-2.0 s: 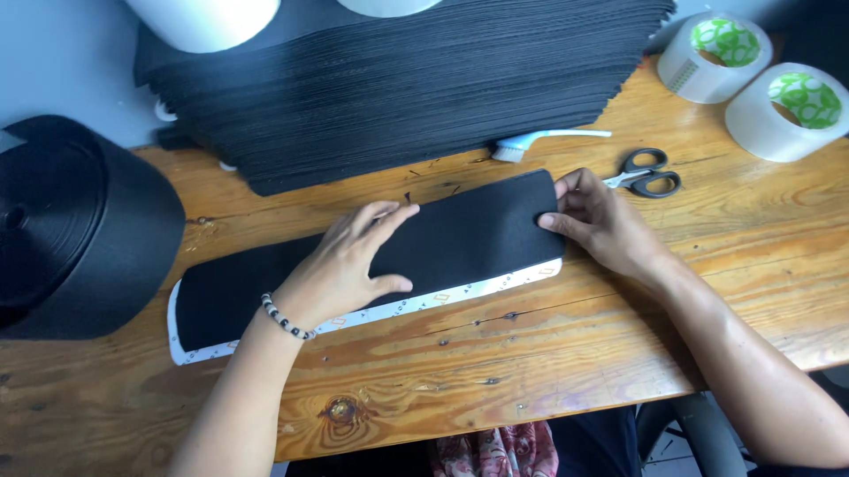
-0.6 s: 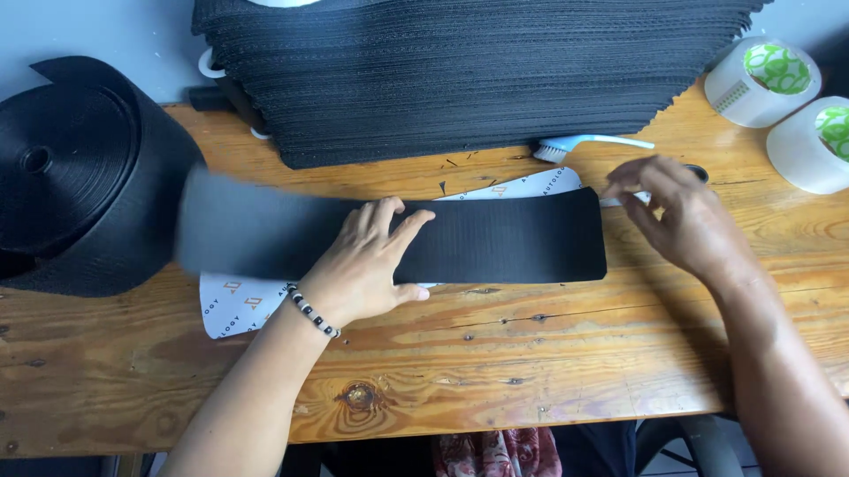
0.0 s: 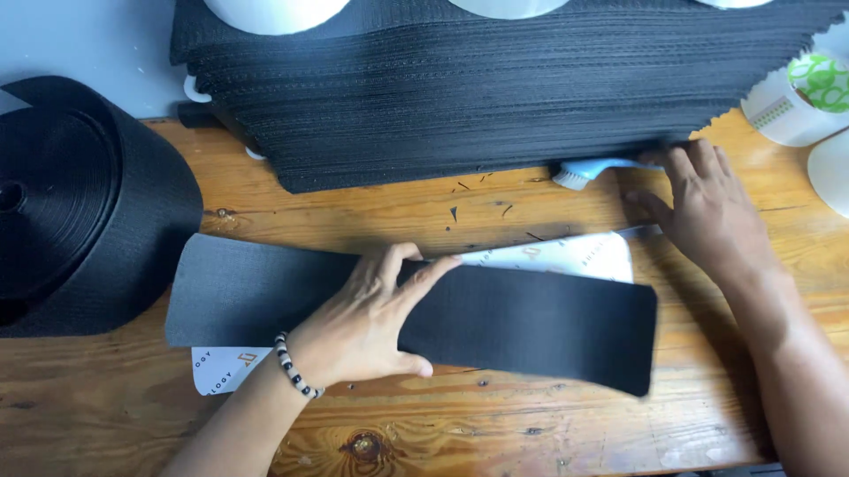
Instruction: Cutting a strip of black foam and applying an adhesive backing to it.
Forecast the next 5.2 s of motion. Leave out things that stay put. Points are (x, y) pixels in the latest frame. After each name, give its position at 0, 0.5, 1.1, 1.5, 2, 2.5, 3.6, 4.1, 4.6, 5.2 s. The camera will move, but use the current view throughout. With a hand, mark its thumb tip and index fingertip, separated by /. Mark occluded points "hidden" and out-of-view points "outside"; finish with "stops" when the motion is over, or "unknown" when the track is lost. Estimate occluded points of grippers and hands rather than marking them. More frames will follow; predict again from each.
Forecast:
black foam strip: (414, 310) (411, 312) (168, 196) (212, 226) (222, 228) (229, 221) (237, 218) (236, 217) (244, 222) (245, 221)
white printed adhesive backing sheet: (497, 260) (389, 382) (282, 377) (351, 200) (367, 207) (381, 213) (391, 215) (390, 213) (400, 222) (406, 220)
small blue brush: (604, 166) (621, 166) (571, 195) (472, 263) (502, 182) (481, 227) (548, 207) (543, 208) (548, 205) (586, 399)
left hand: (426, 380)/(454, 258) (413, 300)/(415, 261) (256, 210)/(285, 226) (279, 206)/(284, 211) (276, 217)/(281, 221) (283, 258)/(286, 260) (284, 255)/(288, 255) (286, 250)/(291, 249) stops
right hand: (635, 198)/(656, 162) (648, 188)/(674, 186) (597, 206)/(601, 182) (488, 273)/(488, 255) (522, 197)/(516, 178) (508, 236)/(489, 224) (581, 199)/(580, 202) (580, 199)/(571, 205) (584, 204)/(573, 200) (594, 363)/(614, 384)

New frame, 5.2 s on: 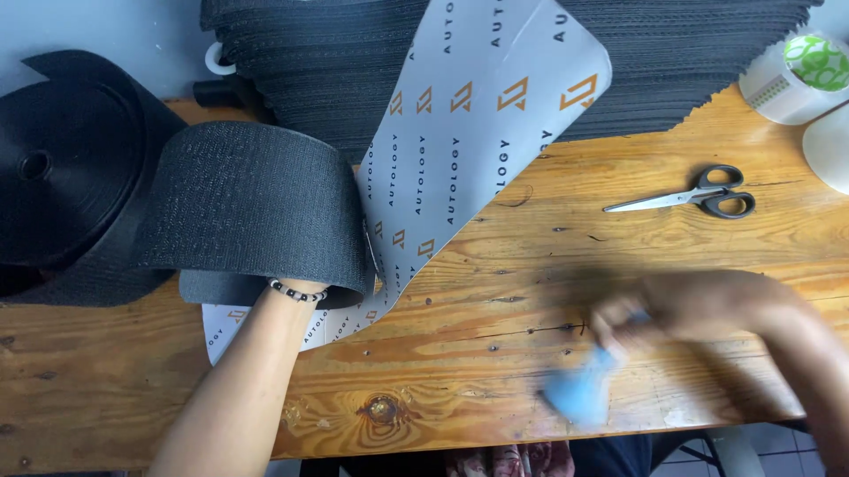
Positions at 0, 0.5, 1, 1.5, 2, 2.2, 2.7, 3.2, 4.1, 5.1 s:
black foam strip: (259, 201) (264, 203) (259, 204) (262, 206) (264, 209) (264, 210) (259, 208) (266, 208) (385, 264) (384, 268)
white printed adhesive backing sheet: (418, 199) (417, 201) (415, 205) (416, 209) (419, 213) (426, 213) (408, 203) (417, 208) (384, 320) (291, 327)
small blue brush: (594, 367) (646, 358) (693, 376) (700, 395) (726, 356) (730, 438) (586, 175) (649, 304) (845, 142) (619, 170)
left hand: (300, 232)/(304, 229) (301, 224)/(305, 221) (306, 223)/(310, 218) (317, 221)/(321, 216) (324, 224)/(327, 217) (321, 226)/(325, 218) (319, 216)/(322, 206) (324, 198)/(327, 185) (419, 230)/(408, 214) (486, 329)/(490, 238)
right hand: (602, 332)/(621, 351) (658, 303)/(638, 319) (694, 350)/(697, 365) (703, 366)/(704, 386) (734, 370)/(739, 388) (729, 377)/(736, 394) (615, 185)/(611, 179) (682, 301)/(672, 305) outside/(812, 178) (644, 179)/(623, 178)

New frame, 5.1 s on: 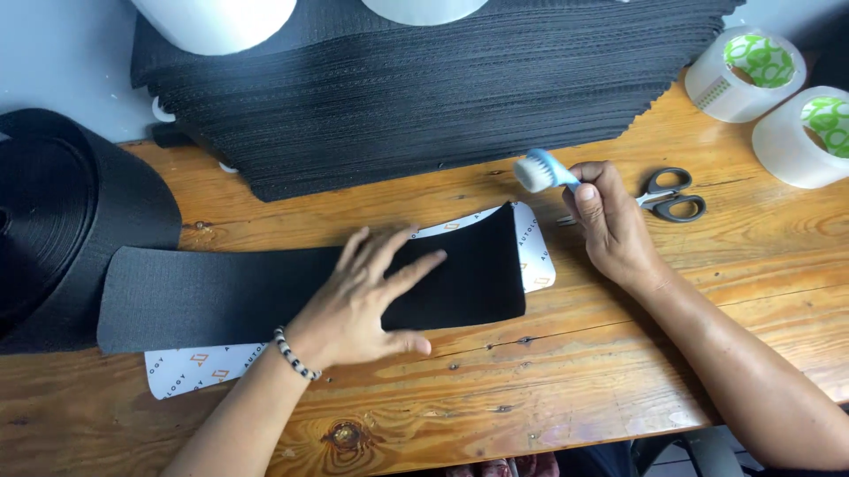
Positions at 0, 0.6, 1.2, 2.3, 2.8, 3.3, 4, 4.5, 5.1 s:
small blue brush: (562, 178) (530, 190) (453, 175) (444, 163) (433, 120) (490, 168) (435, 164) (468, 156) (453, 168)
left hand: (436, 343)/(436, 254) (429, 332)/(440, 258) (432, 348)/(446, 272) stops
right hand: (584, 184)/(568, 185) (546, 203)/(537, 183) (474, 193)/(453, 166) (470, 183)/(449, 156) (465, 137)/(442, 118) (514, 162)/(498, 156) (455, 171)/(437, 157) (492, 166)/(473, 145) (475, 181)/(458, 157)

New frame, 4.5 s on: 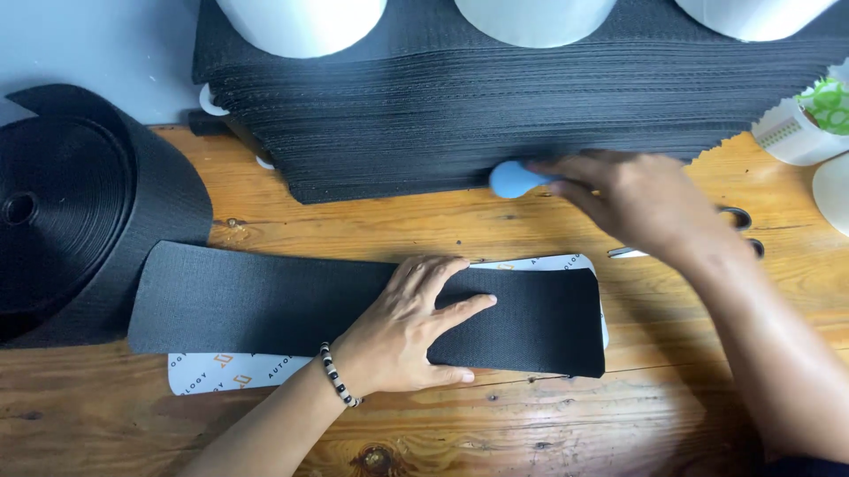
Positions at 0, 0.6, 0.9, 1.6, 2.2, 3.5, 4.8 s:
black foam strip: (370, 311) (371, 312) (369, 311) (369, 312) (371, 327) (367, 327) (377, 341)
small blue brush: (531, 178) (514, 189) (549, 190) (580, 211) (532, 179) (788, 175) (679, 254)
left hand: (469, 378)/(494, 299) (471, 379)/(496, 298) (470, 379)/(494, 300) (469, 378)/(495, 298) (461, 406)/(495, 324) (462, 400)/(500, 326) (457, 432)/(508, 364)
right hand: (557, 192)/(537, 166) (536, 206)/(520, 178) (568, 198)/(551, 180) (592, 216)/(582, 198) (560, 193)/(543, 169) (807, 202)/(800, 177) (714, 260)/(680, 248)

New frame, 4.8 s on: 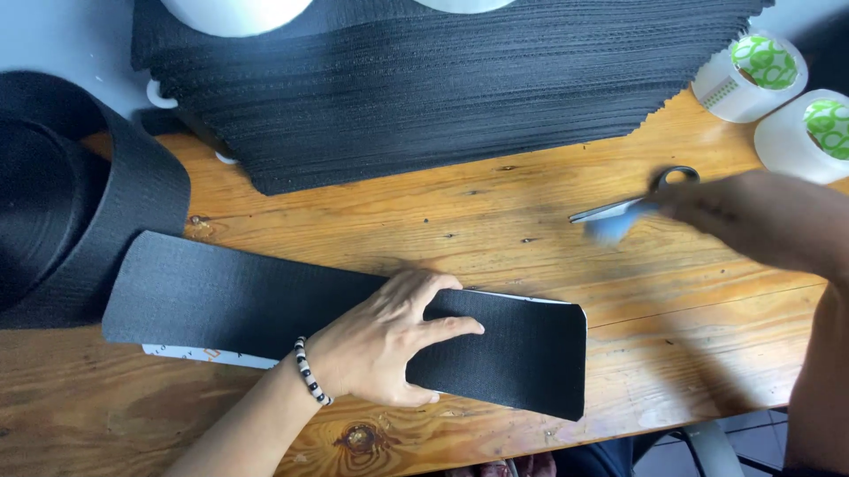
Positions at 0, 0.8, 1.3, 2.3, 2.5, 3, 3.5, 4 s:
black foam strip: (350, 323) (347, 326) (347, 327) (355, 305) (350, 309) (354, 314) (355, 315) (366, 313)
white printed adhesive backing sheet: (252, 360) (584, 271) stops
small blue brush: (634, 213) (609, 156) (636, 193) (629, 267) (619, 306) (590, 420) (743, 388) (795, 266)
black-handled scissors: (639, 201) (639, 201) (661, 227) (656, 219) stops
left hand: (437, 403)/(479, 331) (437, 400)/(477, 325) (437, 401)/(477, 328) (431, 367)/(448, 268) (437, 364)/(453, 270) (439, 357)/(454, 270) (441, 357)/(458, 274) (448, 356)/(473, 282)
right hand: (665, 214)/(635, 208) (628, 178)/(627, 149) (665, 210)/(647, 188) (650, 271)/(621, 261) (631, 291)/(603, 289) (619, 382)/(578, 379) (771, 378)/(730, 365) (815, 285)/(790, 259)

